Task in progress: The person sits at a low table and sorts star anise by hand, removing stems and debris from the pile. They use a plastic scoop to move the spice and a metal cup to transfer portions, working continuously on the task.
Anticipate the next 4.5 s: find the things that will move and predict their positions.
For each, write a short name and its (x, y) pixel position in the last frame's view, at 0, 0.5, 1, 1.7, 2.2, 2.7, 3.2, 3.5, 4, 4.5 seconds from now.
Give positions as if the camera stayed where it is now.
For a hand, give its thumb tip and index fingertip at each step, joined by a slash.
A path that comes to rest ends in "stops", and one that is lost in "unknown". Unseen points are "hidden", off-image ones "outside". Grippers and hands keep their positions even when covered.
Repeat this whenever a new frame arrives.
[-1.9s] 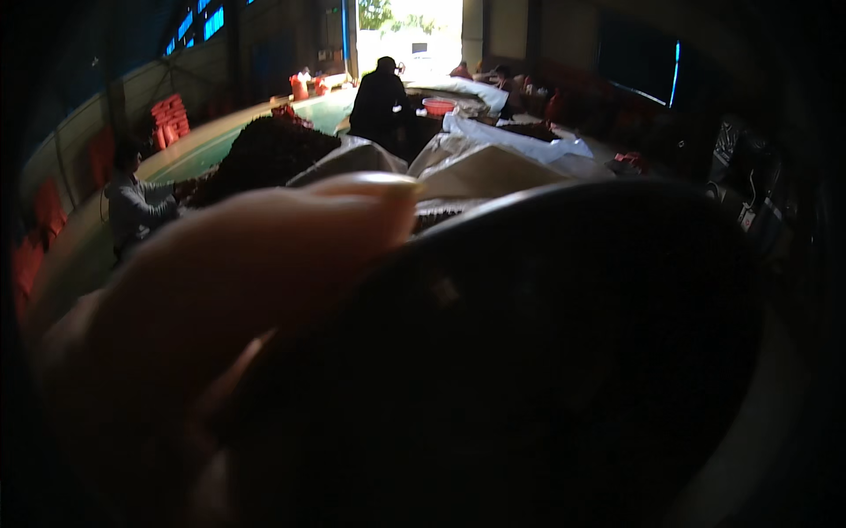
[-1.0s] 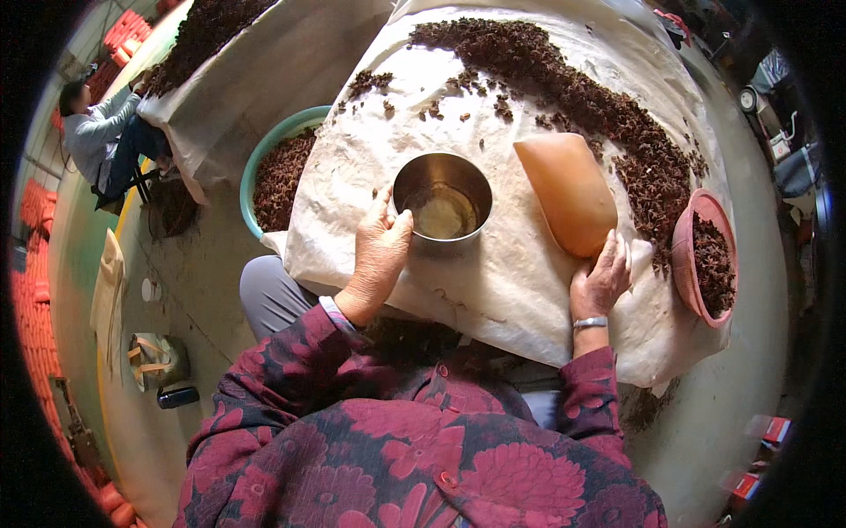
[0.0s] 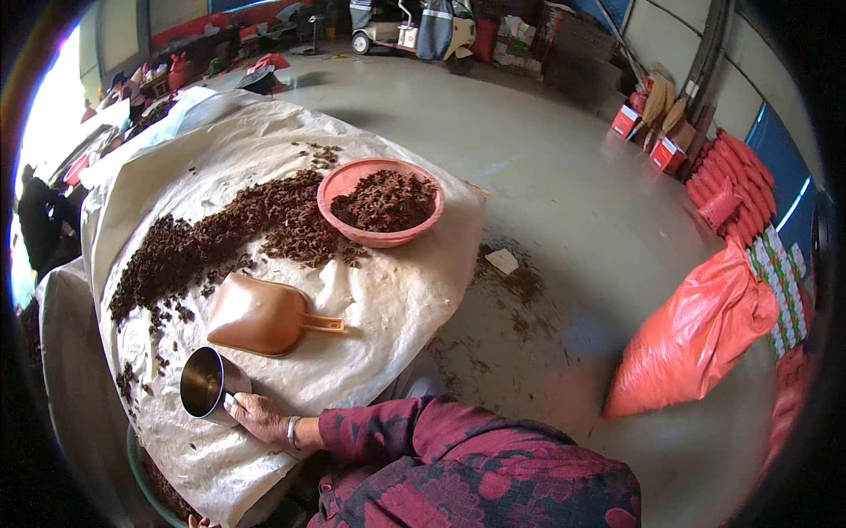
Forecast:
stainless steel cup with handle: (211, 384) (351, 292) (464, 394) (533, 402) (531, 356) (431, 221) (215, 398) (261, 352) (383, 238) (541, 301)
left hand: (202, 527)/(193, 517) (207, 525)/(196, 513) (211, 488)/(200, 478) (210, 469)/(201, 460) (208, 471)/(200, 462) (232, 519)/(223, 511) (238, 520)/(229, 512) (236, 518)/(229, 511) (235, 522)/(223, 514) (216, 525)/(207, 515)
right hand: (225, 404)/(235, 408) (414, 340)/(407, 346) (487, 402)/(493, 412) (553, 387)/(553, 387) (549, 341)/(551, 347) (528, 232)/(519, 258) (259, 386)/(278, 402) (305, 358)/(327, 379) (446, 265)/(443, 296) (542, 317)/(537, 331)

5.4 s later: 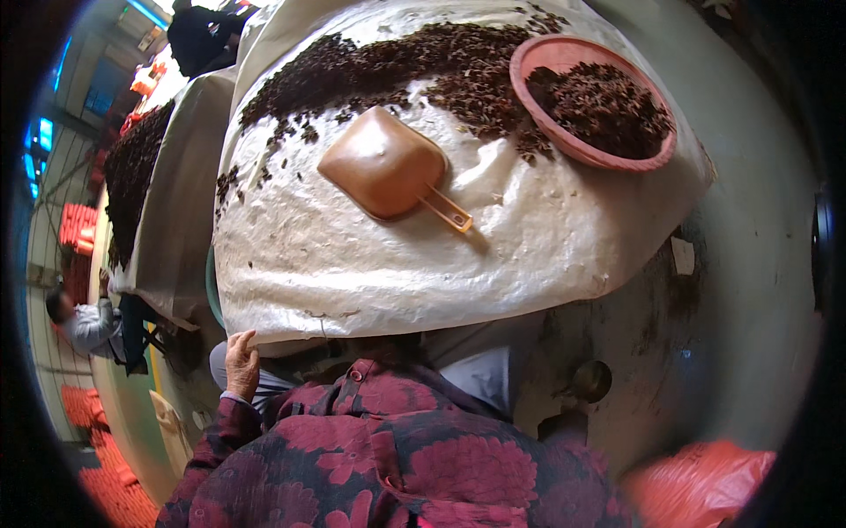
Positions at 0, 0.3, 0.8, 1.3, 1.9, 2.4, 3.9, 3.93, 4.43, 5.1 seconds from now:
orange-brown plastic scoop: (386, 165) (386, 165) (386, 165) (379, 161) (241, 82) (272, 101) (329, 97) (328, 101) (329, 23) (369, 65)
pile of star anise: (397, 63) (397, 63) (397, 63) (397, 63) (397, 63) (367, 93) (371, 144) (368, 148) (337, 152) (365, 153)
left hand: (251, 353)/(252, 335) (261, 344)/(260, 328) (285, 340)/(283, 328) (270, 313)/(272, 303) (269, 301)/(266, 289) (267, 299)/(267, 289) (263, 301)/(263, 291) (264, 302)/(264, 291) (269, 310)/(266, 299) (263, 302)/(264, 289)
right hand: (572, 400)/(581, 395) (648, 359)/(651, 355) (449, 234)/(455, 187) (464, 209)/(451, 152) (269, 72)/(257, 52) (277, 77)/(305, 69) (367, 61)/(371, 49) (372, 65)/(373, 51) (354, 11)/(375, 9) (404, 44)/(421, 40)

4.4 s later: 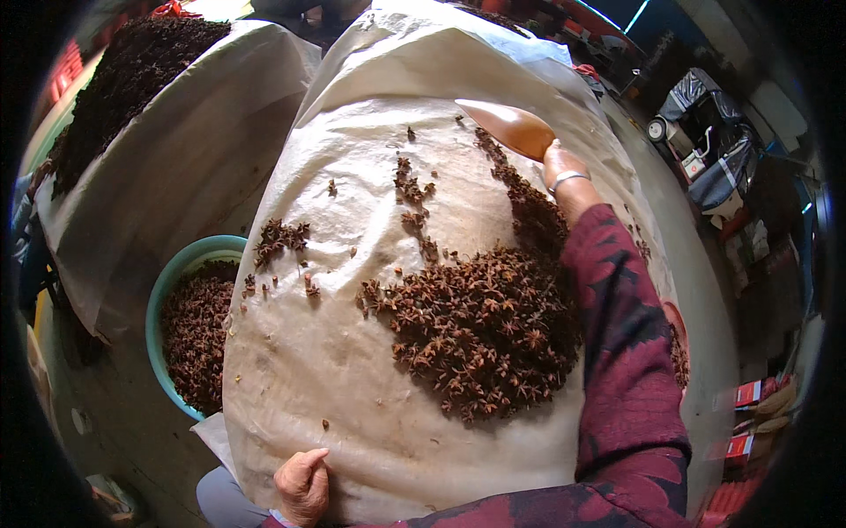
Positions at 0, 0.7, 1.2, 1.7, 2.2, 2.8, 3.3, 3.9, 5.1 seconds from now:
orange-brown plastic scoop: (512, 129) (557, 242) (614, 329) (598, 371) (594, 379) stops
left hand: (326, 473)/(322, 458) (311, 455)/(317, 442) (309, 450)/(315, 436) (344, 427)/(350, 411) (339, 418)/(330, 386) (358, 446)/(361, 434) (375, 435)/(368, 406) (374, 450)/(370, 447) (334, 412)/(347, 404)
right hand: (553, 149)/(561, 159) (607, 259)/(610, 257) (612, 393)/(618, 394) (570, 418)/(588, 395) (406, 416)/(402, 381) (442, 407)/(449, 403) (399, 418)/(407, 415) (415, 476)/(423, 476) (388, 409)/(396, 410)

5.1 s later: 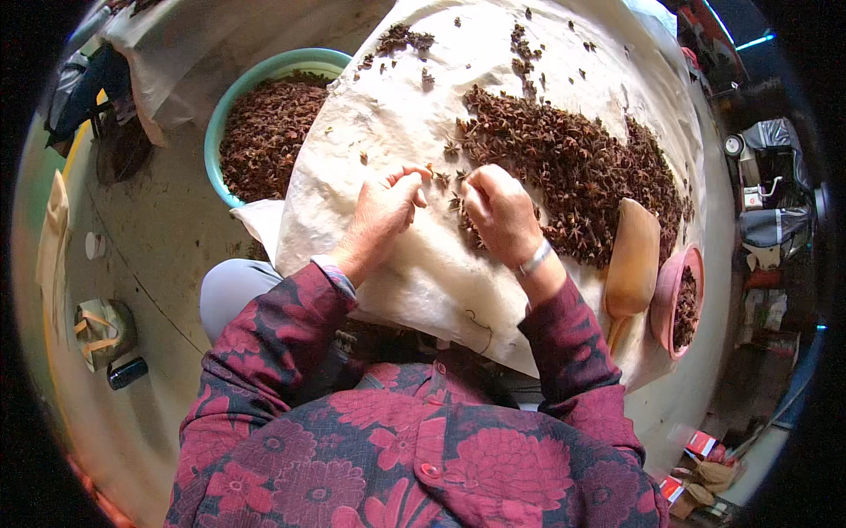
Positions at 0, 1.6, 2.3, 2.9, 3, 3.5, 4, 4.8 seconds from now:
handful of star anise pods: hidden (413, 215) (422, 230) (430, 242) (434, 251) hidden hidden hidden
left hand: (417, 178)/(429, 178) (418, 193)/(423, 201) (495, 284)/(490, 292) (440, 210)/(449, 226) (450, 218)/(455, 238) (477, 251)/(484, 244) (473, 251)/(471, 247) (455, 224)/(471, 212)
right hand: (469, 190)/(473, 196) (489, 257)/(499, 244) (494, 261)/(494, 270) (514, 268)/(516, 259) (519, 253)/(517, 240) (500, 254)/(504, 252) (465, 294)/(470, 289) (527, 253)/(532, 247)

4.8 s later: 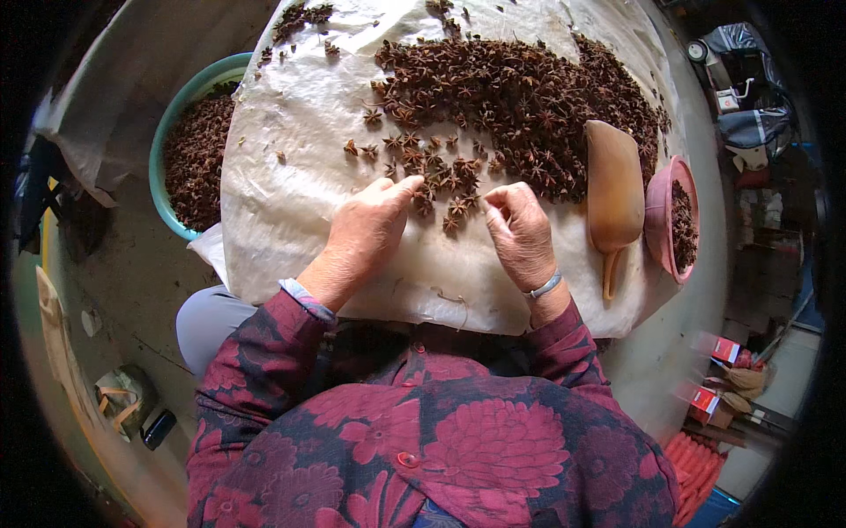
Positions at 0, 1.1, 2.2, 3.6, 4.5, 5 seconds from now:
left hand: (398, 197)/(414, 179) (426, 218)/(431, 199) (403, 194)/(407, 183) (423, 213)/(430, 201) (353, 154)/(372, 172) (381, 147)/(388, 141)
right hand: (488, 207)/(492, 199) (439, 223)/(441, 220) (490, 184)/(495, 182) (506, 198)/(509, 197) (425, 110)/(407, 97) (402, 113)/(411, 112)

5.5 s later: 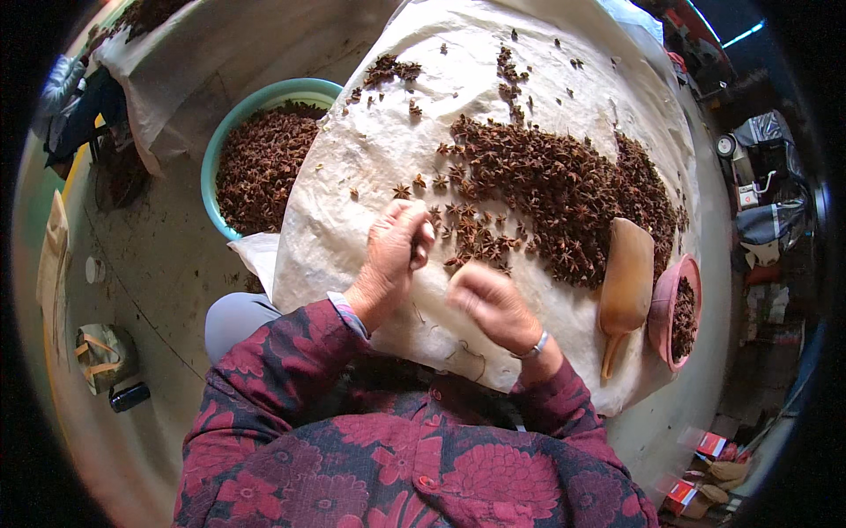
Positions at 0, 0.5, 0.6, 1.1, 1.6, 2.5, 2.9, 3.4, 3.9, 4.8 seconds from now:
handful of star anise pods: (416, 244) (414, 241) (415, 245) (459, 270) (417, 248) hidden hidden (407, 242) (411, 245) (419, 251)
left hand: (424, 207)/(424, 216) (409, 203)/(422, 208) (416, 206)/(426, 210) (484, 278)/(478, 274) (421, 208)/(430, 217) (482, 271)/(473, 272) (469, 264)/(454, 270) (409, 200)/(420, 213) (461, 247)/(470, 253) (420, 207)/(428, 214)
right hand: (453, 301)/(453, 299) (456, 175)/(454, 173) (455, 182)/(456, 181) (487, 263)/(479, 267) (483, 206)/(486, 205) (484, 258)/(478, 266) (486, 254)/(482, 260) (465, 192)/(465, 187) (466, 256)/(467, 253) (477, 198)/(481, 201)

